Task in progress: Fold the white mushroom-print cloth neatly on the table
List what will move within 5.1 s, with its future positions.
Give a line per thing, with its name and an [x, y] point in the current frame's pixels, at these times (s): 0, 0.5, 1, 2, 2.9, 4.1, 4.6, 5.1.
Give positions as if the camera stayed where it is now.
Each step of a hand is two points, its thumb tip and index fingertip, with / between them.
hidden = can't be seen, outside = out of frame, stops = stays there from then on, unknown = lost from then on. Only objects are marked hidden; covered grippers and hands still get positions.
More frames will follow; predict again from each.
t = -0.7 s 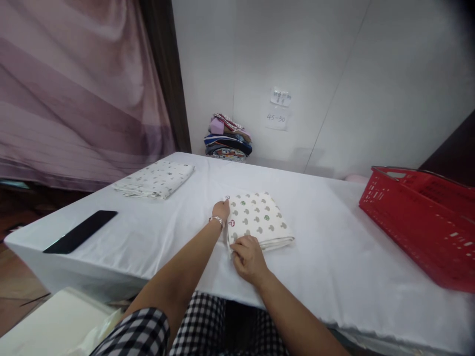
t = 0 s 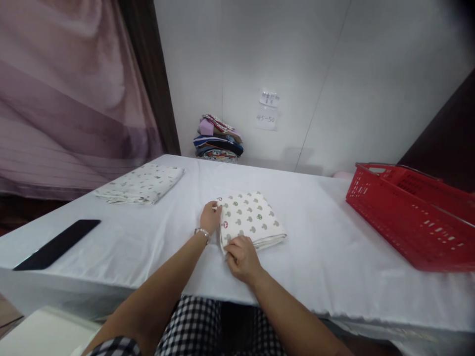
white mushroom-print cloth: [249, 219] [248, 218] [248, 221] [244, 221] [245, 223] [242, 227] stops
left hand: [220, 207]/[217, 204] [221, 245]/[222, 245] [226, 255]/[225, 253] [230, 256]/[232, 258] [220, 236]/[214, 228] [227, 253]/[230, 245] [238, 249]/[240, 250] [237, 249]/[242, 251]
right hand: [230, 254]/[224, 252] [232, 254]/[225, 250] [233, 251]/[229, 251] [260, 224]/[260, 215] [269, 232]/[265, 226] [261, 245]/[257, 238] [255, 253]/[252, 250] [257, 248]/[257, 254]

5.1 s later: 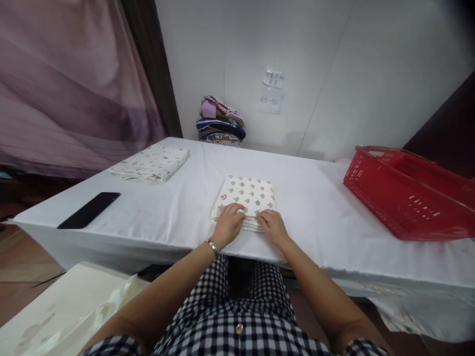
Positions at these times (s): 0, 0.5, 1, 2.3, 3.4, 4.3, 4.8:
left hand: [242, 217]/[246, 219] [247, 217]/[250, 219] [246, 216]/[248, 219] [248, 219]/[249, 220] [246, 229]/[249, 223] [234, 221]/[236, 218] [217, 213]/[216, 220]
right hand: [259, 216]/[258, 222] [260, 218]/[255, 217] [260, 221]/[254, 215] [263, 224]/[258, 224] [258, 230]/[255, 226] [254, 229]/[247, 218] [244, 229]/[239, 217]

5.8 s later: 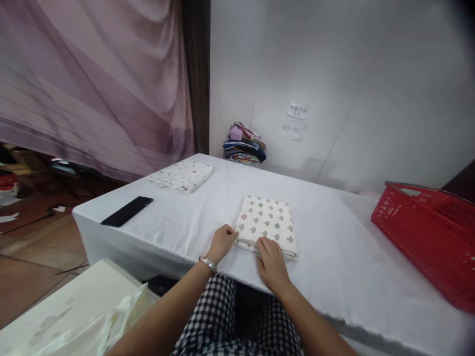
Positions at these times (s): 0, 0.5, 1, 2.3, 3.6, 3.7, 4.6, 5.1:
white mushroom-print cloth: [266, 223] [265, 224] [266, 223] [268, 224] [277, 227] [277, 227] [272, 232] [272, 232]
left hand: [235, 234]/[234, 237] [236, 235]/[235, 231] [239, 234]/[244, 227] [248, 243]/[250, 234] [241, 214]/[245, 209] stops
right hand: [261, 257]/[255, 241] [262, 259]/[255, 242] [262, 258]/[255, 242] [299, 241]/[298, 232] [278, 257]/[273, 246] [278, 258]/[272, 246] [273, 211]/[276, 204] [276, 204]/[280, 208]

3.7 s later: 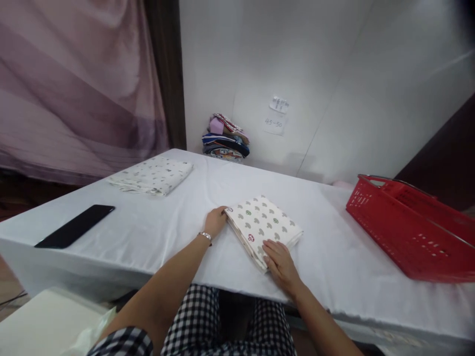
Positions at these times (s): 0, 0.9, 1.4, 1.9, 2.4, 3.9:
white mushroom-print cloth: [263, 226] [259, 231] [259, 231] [254, 224] [255, 221] [255, 219]
left hand: [224, 214]/[230, 209] [224, 219]/[235, 211] [224, 217]/[234, 210] [218, 209]/[220, 204] [229, 213]/[228, 220] [246, 237]/[245, 243]
right hand: [266, 259]/[260, 247] [260, 209]/[262, 202] [262, 202]/[266, 205] [263, 198]/[267, 204] [278, 218]/[283, 212] [252, 243]/[245, 239]

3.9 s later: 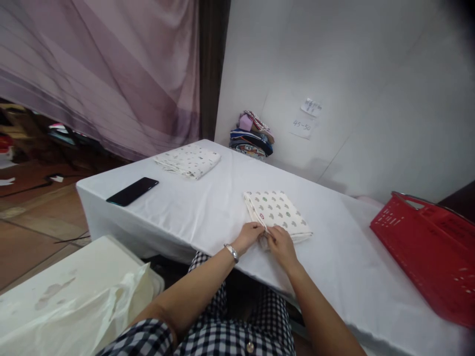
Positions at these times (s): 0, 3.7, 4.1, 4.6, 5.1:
right hand: [270, 235]/[264, 231] [272, 218]/[272, 209] [284, 224]/[286, 217] [300, 224]/[301, 220] [282, 221]/[281, 212]

